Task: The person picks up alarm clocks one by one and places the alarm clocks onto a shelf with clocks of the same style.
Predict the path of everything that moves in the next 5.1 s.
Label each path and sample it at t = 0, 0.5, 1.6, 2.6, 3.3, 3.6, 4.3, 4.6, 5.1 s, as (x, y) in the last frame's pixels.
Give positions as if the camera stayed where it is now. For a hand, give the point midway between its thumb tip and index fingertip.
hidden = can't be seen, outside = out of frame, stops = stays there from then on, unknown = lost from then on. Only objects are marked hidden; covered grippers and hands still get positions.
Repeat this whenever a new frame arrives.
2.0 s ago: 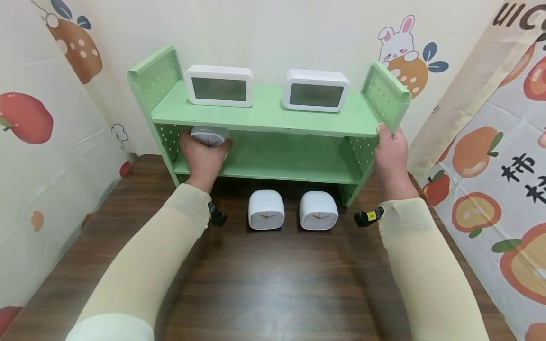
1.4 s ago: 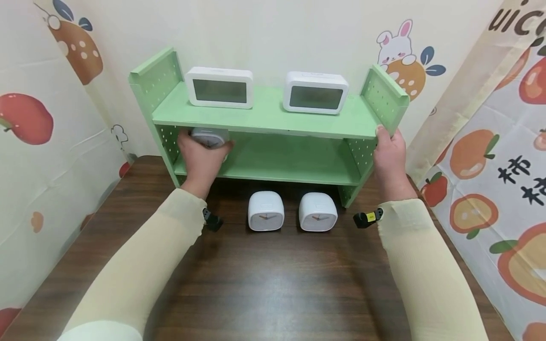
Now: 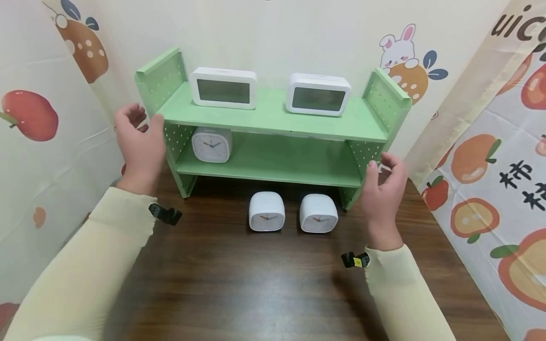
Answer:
white square analog alarm clock: (318, 213) (318, 213) (318, 213) (319, 211) (318, 210) (319, 211) (328, 202) (332, 196) (336, 184)
left hand: (143, 107) (161, 97) (166, 97) stops
right hand: (381, 157) (350, 185) (335, 200) (322, 209) (319, 211) (320, 210) (330, 202) (334, 194) (338, 182)

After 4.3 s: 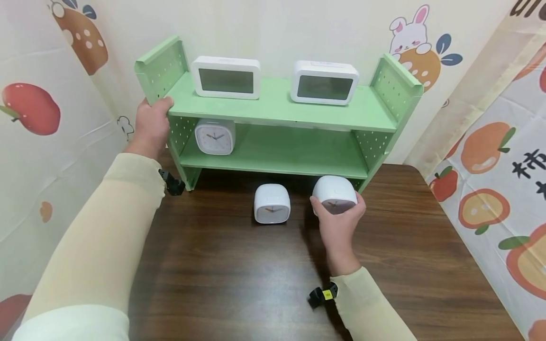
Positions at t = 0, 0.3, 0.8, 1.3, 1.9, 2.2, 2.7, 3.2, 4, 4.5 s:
white square analog alarm clock: (334, 195) (338, 189) (342, 177) (346, 158) (345, 149) (343, 147) stops
right hand: (336, 195) (341, 188) (344, 174) (348, 154) (346, 140) (344, 138) (342, 138) (341, 138) (344, 150) (333, 174)

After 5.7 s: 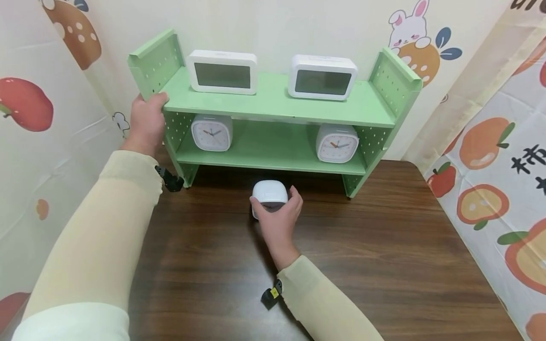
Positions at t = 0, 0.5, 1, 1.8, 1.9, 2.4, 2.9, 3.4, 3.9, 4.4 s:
white square analog alarm clock: (270, 199) (270, 198) (271, 198) (277, 179) (279, 174) (282, 156) (277, 144) (276, 139) stops
right hand: (273, 192) (268, 196) (269, 196) (276, 177) (279, 172) (281, 153) (276, 139) (275, 131) (273, 130) (276, 134)

